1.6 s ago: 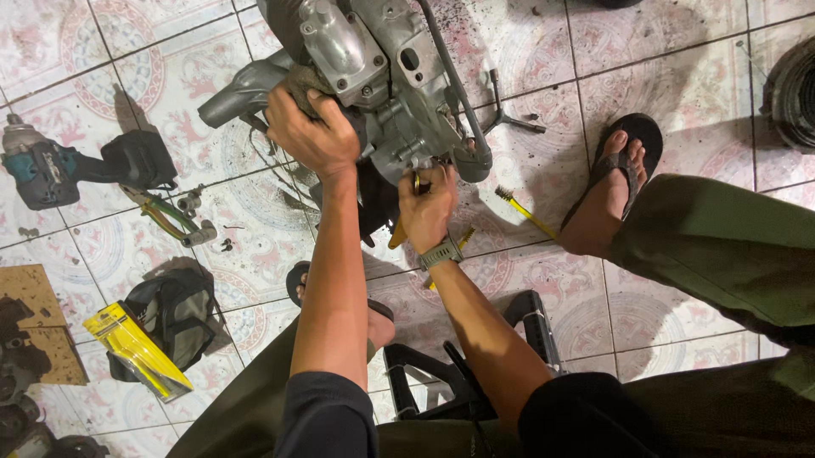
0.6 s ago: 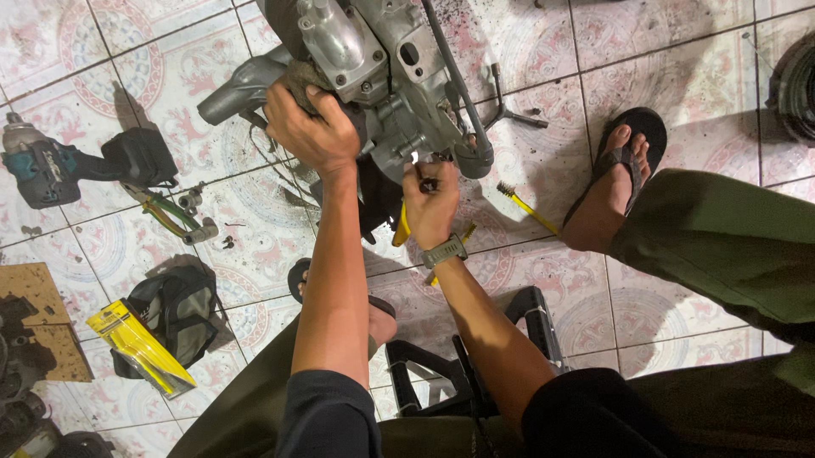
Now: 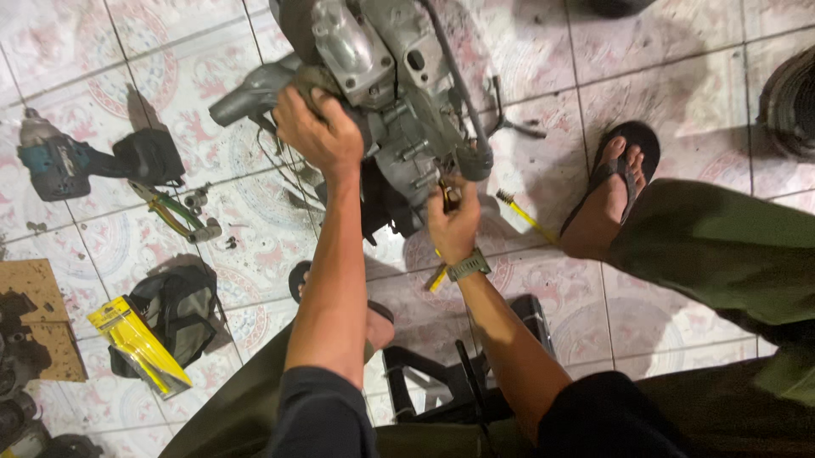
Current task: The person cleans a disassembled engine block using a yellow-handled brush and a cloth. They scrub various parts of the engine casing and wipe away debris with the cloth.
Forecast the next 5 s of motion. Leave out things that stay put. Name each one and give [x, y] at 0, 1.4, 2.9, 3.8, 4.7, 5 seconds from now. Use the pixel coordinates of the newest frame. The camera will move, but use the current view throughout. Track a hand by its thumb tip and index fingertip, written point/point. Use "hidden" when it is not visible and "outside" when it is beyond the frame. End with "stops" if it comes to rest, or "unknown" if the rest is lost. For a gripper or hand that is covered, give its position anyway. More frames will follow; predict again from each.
grey-brown cloth: [316, 87] [414, 177] [382, 158] [397, 139] [404, 185] [396, 144]
yellow-handled curved knife: [446, 201] [523, 171] [536, 196] stops
grey metal engine block: [388, 89] [379, 105] [375, 82] [373, 87] [379, 92] [375, 94]
left hand: [322, 92]/[311, 81] [435, 195]/[424, 200] [346, 108]/[318, 92] [341, 111]/[314, 95] [355, 108]/[326, 104] [355, 112]/[319, 95]
right hand: [435, 189]/[443, 182] [514, 177]/[528, 161] [376, 170]/[386, 143] [383, 157]/[393, 127] [415, 197]/[417, 166] [382, 159]/[385, 135]

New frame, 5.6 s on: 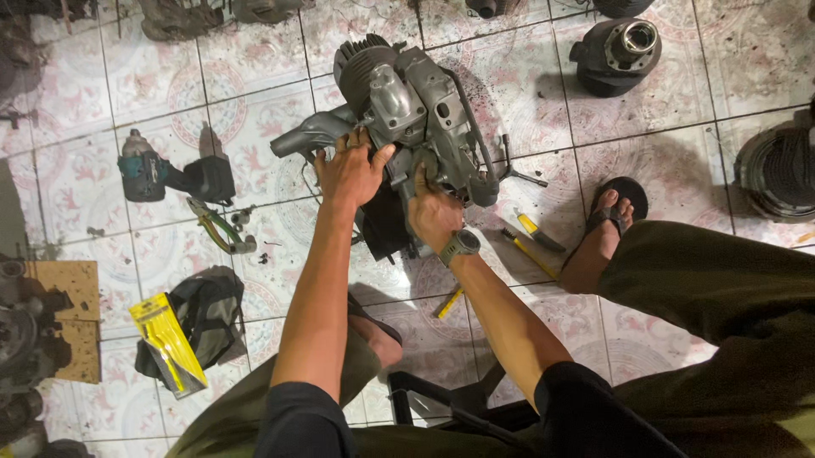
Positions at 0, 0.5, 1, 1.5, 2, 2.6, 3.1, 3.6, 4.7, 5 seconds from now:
grey-brown cloth: [423, 172] [404, 187] [413, 192] [409, 197] [445, 243] [474, 257] [493, 284] [463, 289] [336, 273] [326, 256]
yellow-handled wire brush: [530, 254] [530, 254] [530, 254] [530, 254] [530, 254] [530, 254] [530, 254] [530, 254] [516, 253] [509, 232]
left hand: [390, 145]/[365, 135] [390, 145]/[366, 135] [389, 145]/[365, 134] [385, 145]/[364, 137] [385, 144]/[363, 133] [456, 234]/[447, 220] [502, 263]/[494, 264] [465, 265]/[459, 268] [357, 260]/[327, 252] [353, 268]/[320, 259]
right hand: [416, 199]/[419, 166] [421, 212]/[406, 193] [428, 204]/[426, 198] [434, 203]/[435, 211] [456, 239]/[455, 233] [466, 227]/[458, 223] [488, 243]/[488, 235] [472, 247]/[470, 244] [522, 260]/[531, 249] [510, 251]/[513, 244]

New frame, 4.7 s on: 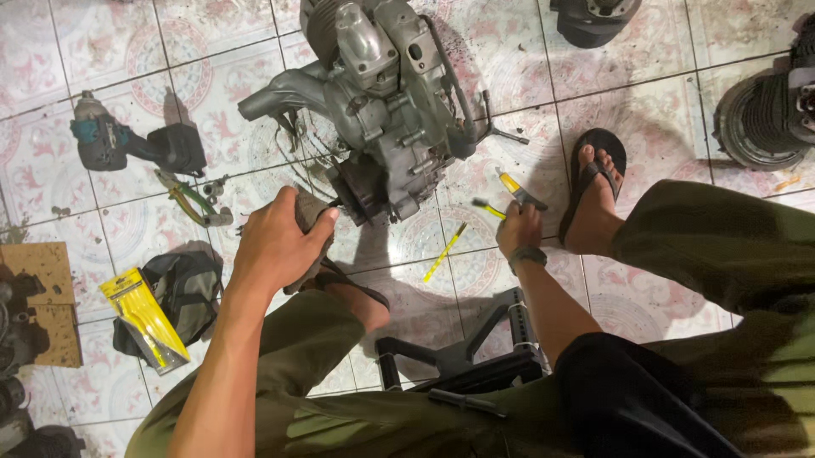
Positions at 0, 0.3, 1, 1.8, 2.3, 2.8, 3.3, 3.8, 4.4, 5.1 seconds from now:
grey-brown cloth: [309, 229] [298, 210] [316, 201] [370, 264] [370, 266] [342, 209] [346, 191] [348, 188] [347, 181] [343, 180]
yellow-handled wire brush: [499, 214] [491, 191] [446, 183] [454, 191] [445, 201] [444, 208] [461, 210] [448, 197] [456, 186] [464, 199]
left hand: [331, 213]/[300, 209] [327, 221]/[292, 215] [335, 199]/[302, 202] [403, 274]/[358, 270] [392, 282]/[358, 267] [354, 217]/[327, 196] [363, 196]/[324, 184] [372, 207]/[325, 175] stops
right hand: [506, 222]/[515, 210] [493, 211]/[496, 203] [443, 185]/[447, 187] [452, 198]/[456, 209] [445, 203]/[450, 209] [447, 206]/[447, 210] [461, 220]/[462, 220] [450, 207]/[448, 206] [456, 189]/[459, 188] [460, 207]/[460, 199]

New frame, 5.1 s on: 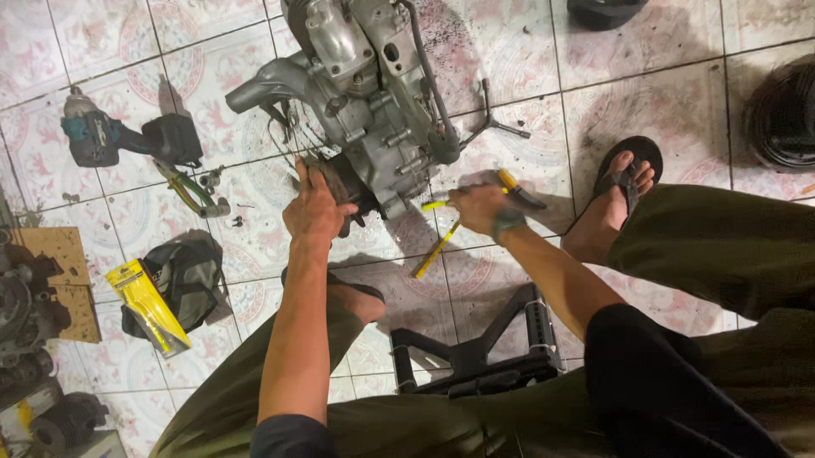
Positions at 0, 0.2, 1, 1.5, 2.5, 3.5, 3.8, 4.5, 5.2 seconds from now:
yellow-handled wire brush: [453, 201] [432, 191] [421, 206] [426, 216] [435, 208] [450, 201] [451, 198] [435, 204] [433, 203]
right hand: [452, 207]/[453, 198] [438, 196]/[436, 198] [424, 209]/[425, 213] [432, 218]/[433, 222] [440, 221]/[438, 223] [450, 210]/[450, 212] [455, 201]/[456, 211] [436, 206]/[434, 218] [435, 203]/[429, 217]

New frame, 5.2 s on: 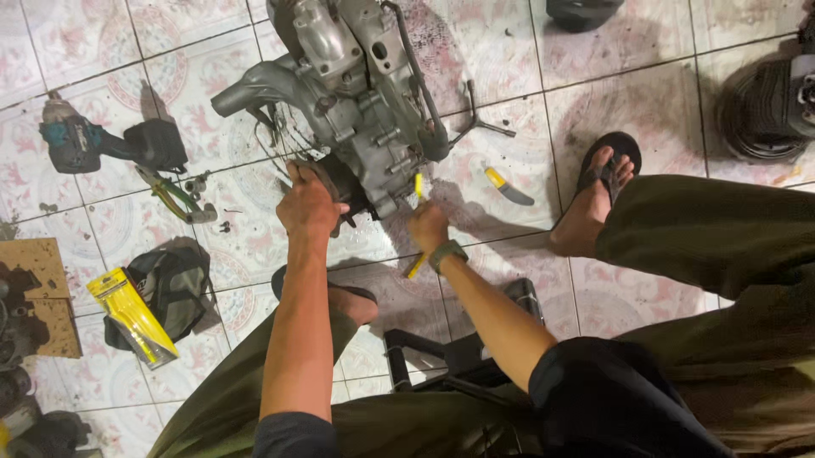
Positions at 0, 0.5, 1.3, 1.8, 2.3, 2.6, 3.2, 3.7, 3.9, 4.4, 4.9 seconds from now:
yellow-handled wire brush: [420, 200] [445, 162] [461, 146] [456, 157] [455, 138] [461, 137] [472, 142] [485, 137] [482, 129] [446, 166] [441, 152]
right hand: [422, 199]/[417, 214] [440, 161]/[446, 161] [448, 154]/[455, 151] [456, 145]/[466, 141] [458, 133]/[462, 124] [469, 137]/[467, 132] [465, 134]/[465, 145] [470, 139]/[471, 138] [467, 138]/[468, 136] [435, 163]/[446, 161] [422, 150]/[441, 141]

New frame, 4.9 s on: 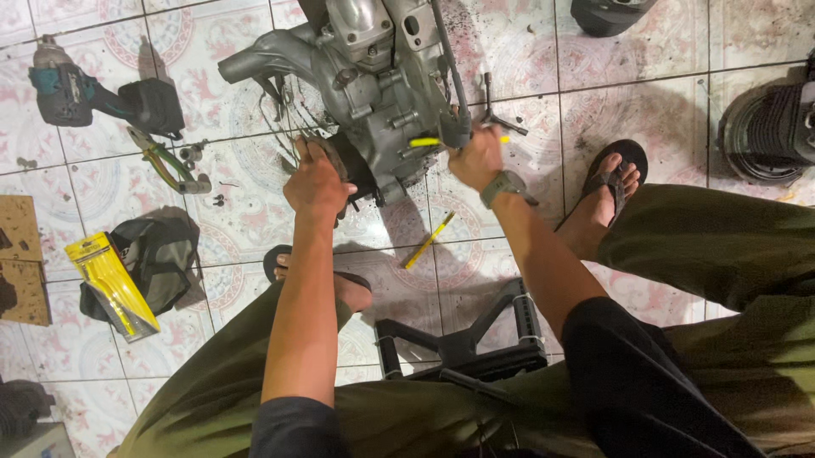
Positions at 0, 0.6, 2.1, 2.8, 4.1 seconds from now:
yellow-handled wire brush: [457, 140] [452, 142] [457, 144] [447, 154] [457, 142]
right hand: [439, 136]/[458, 129] [447, 138]/[456, 137] [447, 148]/[453, 148] [440, 153]/[447, 152] [445, 141]/[455, 142]

